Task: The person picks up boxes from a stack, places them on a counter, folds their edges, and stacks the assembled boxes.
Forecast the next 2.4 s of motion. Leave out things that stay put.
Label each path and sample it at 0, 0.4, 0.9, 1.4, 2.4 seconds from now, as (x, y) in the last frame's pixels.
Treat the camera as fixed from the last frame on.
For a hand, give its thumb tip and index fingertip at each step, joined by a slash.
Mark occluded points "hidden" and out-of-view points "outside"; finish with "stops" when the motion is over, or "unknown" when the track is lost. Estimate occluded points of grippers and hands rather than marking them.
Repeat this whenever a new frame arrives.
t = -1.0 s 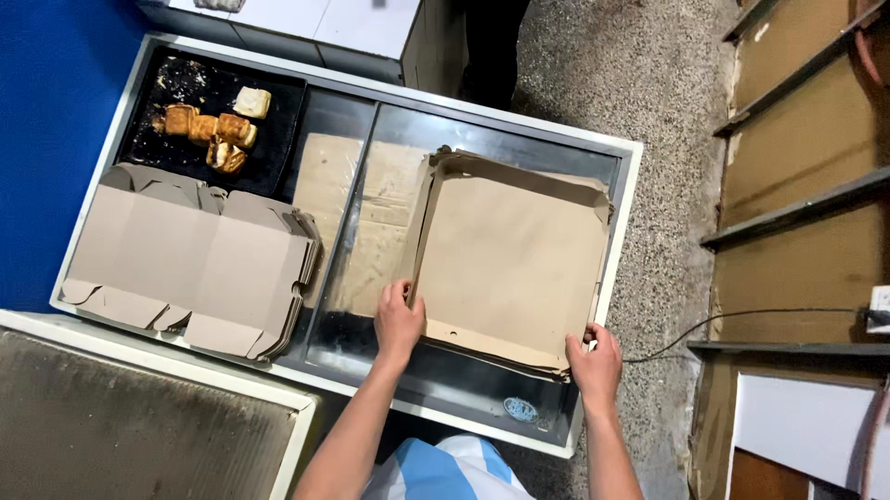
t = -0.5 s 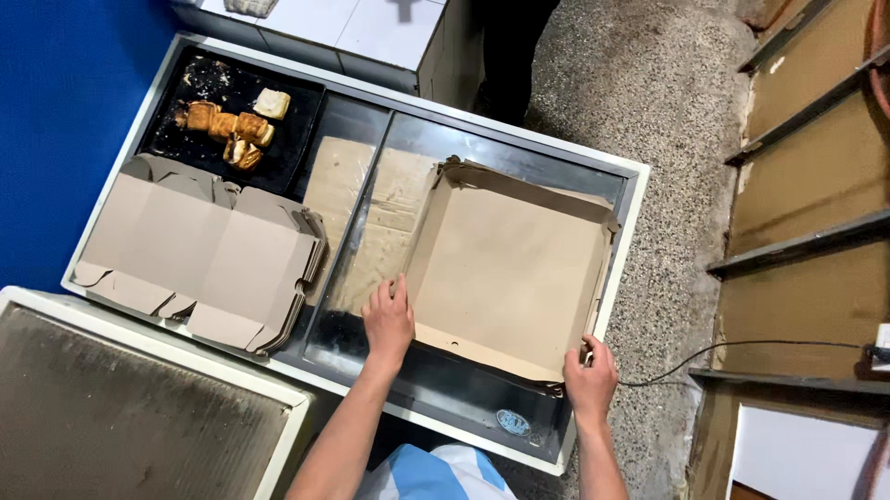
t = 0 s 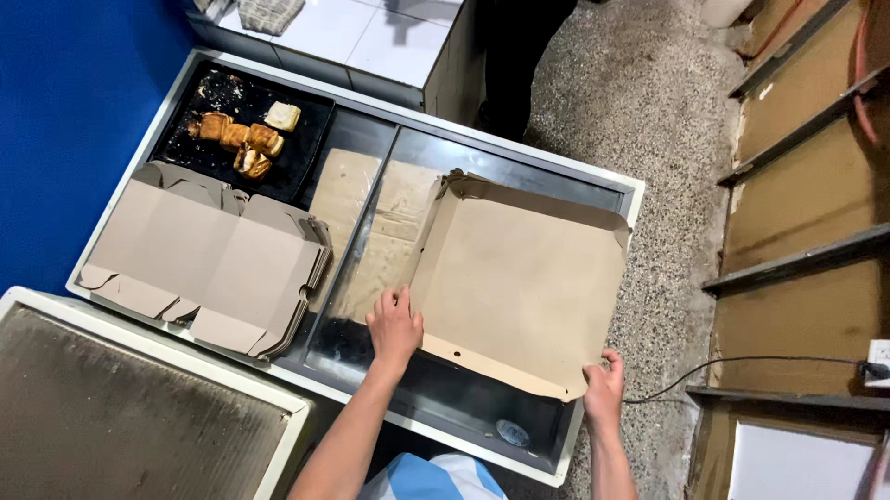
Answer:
brown cardboard pizza box tray: (517, 289) (518, 289) (507, 284) (311, 340) outside
left hand: (416, 315)/(406, 288) (419, 311)/(411, 299) (402, 316)/(399, 312) (244, 433)/(229, 416) outside
right hand: (587, 367)/(600, 352) (578, 373)/(600, 340) (578, 361)/(590, 331) (420, 364)/(421, 327) outside/(170, 498)

